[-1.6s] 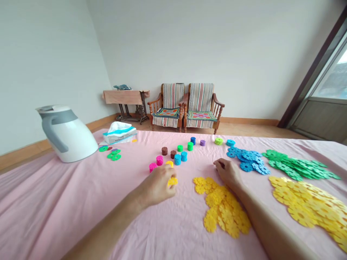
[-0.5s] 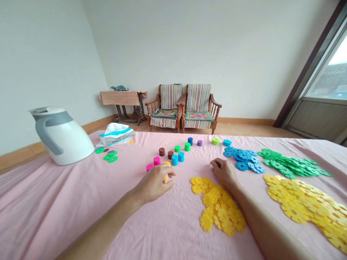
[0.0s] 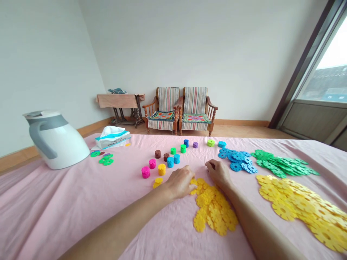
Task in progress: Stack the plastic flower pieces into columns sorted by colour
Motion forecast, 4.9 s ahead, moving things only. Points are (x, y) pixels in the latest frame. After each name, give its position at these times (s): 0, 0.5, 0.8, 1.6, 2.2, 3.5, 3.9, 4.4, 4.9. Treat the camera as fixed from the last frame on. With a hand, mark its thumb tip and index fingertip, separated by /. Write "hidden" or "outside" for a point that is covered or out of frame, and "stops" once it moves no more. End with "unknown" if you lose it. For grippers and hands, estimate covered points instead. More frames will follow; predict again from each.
small yellow flower piece: (159, 181) (159, 181) (159, 181) (159, 181) (159, 181) (158, 181) (155, 182) (152, 176) (156, 185)
small yellow flower piece: (192, 181) (189, 179) (186, 177) (182, 181) stops
left hand: (196, 187)/(195, 182) (189, 184)/(191, 182) (190, 181)/(188, 177) (180, 176)/(183, 182) (155, 183)/(154, 189) (158, 180)/(158, 182) (157, 179)/(158, 182) (154, 174)/(150, 181) (155, 182)/(153, 184)

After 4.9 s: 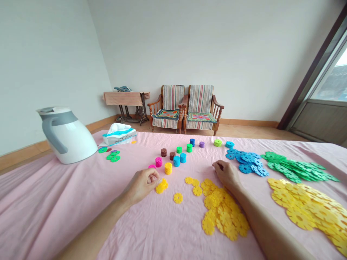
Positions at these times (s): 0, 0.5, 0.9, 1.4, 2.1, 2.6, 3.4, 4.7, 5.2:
left hand: (162, 180)/(159, 182) (159, 193)/(166, 182) (160, 188)/(166, 186) (161, 182)/(163, 183) (163, 193)/(170, 181) (162, 192)/(167, 183) (158, 194)/(157, 192) (154, 173)/(157, 165) (158, 186)/(160, 179)
right hand: (215, 163)/(213, 168) (215, 164)/(213, 168) (215, 164)/(213, 169) (215, 165)/(214, 170) (215, 165)/(213, 169) (214, 165)/(213, 169) (175, 184)/(169, 189) (177, 185)/(172, 188) (176, 187)/(172, 193)

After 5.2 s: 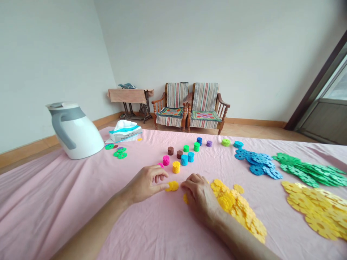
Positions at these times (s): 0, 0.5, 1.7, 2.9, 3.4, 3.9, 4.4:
small yellow flower piece: (169, 188) (169, 179) (172, 185) hidden hidden hidden hidden
small yellow flower piece: (185, 199) (185, 199) (187, 198) (172, 184) (172, 184) (172, 184) hidden
small yellow flower piece: (205, 183) (205, 183) (205, 183) (205, 183) (205, 183) (205, 184) (174, 184)
left hand: (168, 185)/(169, 178) (169, 185)/(172, 179) (171, 191)/(170, 189) stops
right hand: (186, 186)/(181, 192) (185, 187)/(181, 194) (194, 206)/(187, 199) (177, 185)/(176, 181) (206, 185)/(202, 179) (200, 183)/(199, 181) (179, 185)/(177, 182)

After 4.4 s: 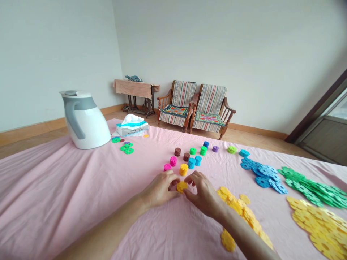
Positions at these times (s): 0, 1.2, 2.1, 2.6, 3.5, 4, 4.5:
small yellow flower piece: hidden (211, 189) (204, 189) (204, 188) (182, 185) stops
right hand: (187, 188)/(186, 185) (215, 191)/(208, 189) (206, 186)/(203, 188) (208, 191)/(201, 189) (184, 189)/(183, 187) (193, 190)/(186, 189) (197, 188)/(191, 189)

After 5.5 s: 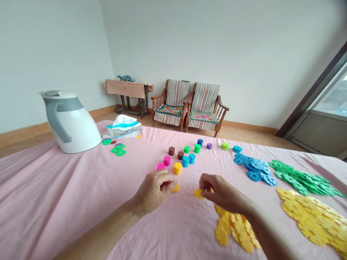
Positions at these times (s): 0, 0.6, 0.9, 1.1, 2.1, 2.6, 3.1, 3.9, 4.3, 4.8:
small yellow flower piece: hidden (196, 184) (190, 190) (184, 193) (174, 180) (175, 184) (176, 184) (175, 184) (176, 185) hidden
left hand: (176, 181)/(168, 192) (180, 190)/(180, 194) (183, 196)/(185, 193) (185, 198)/(188, 187) (175, 184)/(178, 177) (177, 188)/(178, 183) (177, 189)/(178, 186) (175, 192)/(181, 178) (177, 191)/(181, 176) (188, 197)/(191, 199)
right hand: (206, 193)/(204, 194) (199, 182)/(197, 179) (192, 188)/(191, 186) (187, 191)/(186, 184) (201, 176)/(199, 175) (200, 178)/(197, 177) (200, 178)/(197, 178) (200, 179)/(197, 179) (199, 177)/(197, 178) (218, 170)/(219, 182)

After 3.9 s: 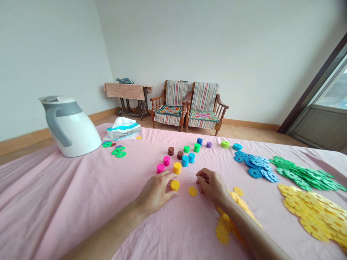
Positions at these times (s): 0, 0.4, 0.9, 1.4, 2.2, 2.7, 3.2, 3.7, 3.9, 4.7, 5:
small yellow flower piece: (192, 191) (192, 191) (192, 191) (195, 192) (195, 193) (198, 207) (181, 198) (173, 182) (176, 183) stops
pile of small yellow flower pieces: (232, 217) (232, 217) (232, 217) (232, 217) (232, 217) (234, 217) (226, 212) (217, 206) (218, 206) (222, 206) (222, 206)
left hand: (175, 192)/(180, 178) (176, 191)/(180, 176) (187, 196)/(190, 198) (197, 199)/(195, 195) (194, 199)/(195, 194) (195, 212)/(198, 207) (177, 204)/(182, 199) (171, 186)/(175, 182) (173, 187)/(176, 184) (191, 200)/(195, 200) (211, 218)/(217, 207)
right hand: (199, 178)/(196, 179) (199, 176)/(197, 177) (217, 169)/(219, 180) (223, 169)/(225, 179) (228, 165)/(226, 173) (237, 205)/(238, 182) (214, 205)/(215, 183) (205, 196)/(204, 178) (206, 195)/(205, 179) (243, 171)/(229, 170) (248, 170)/(233, 173)

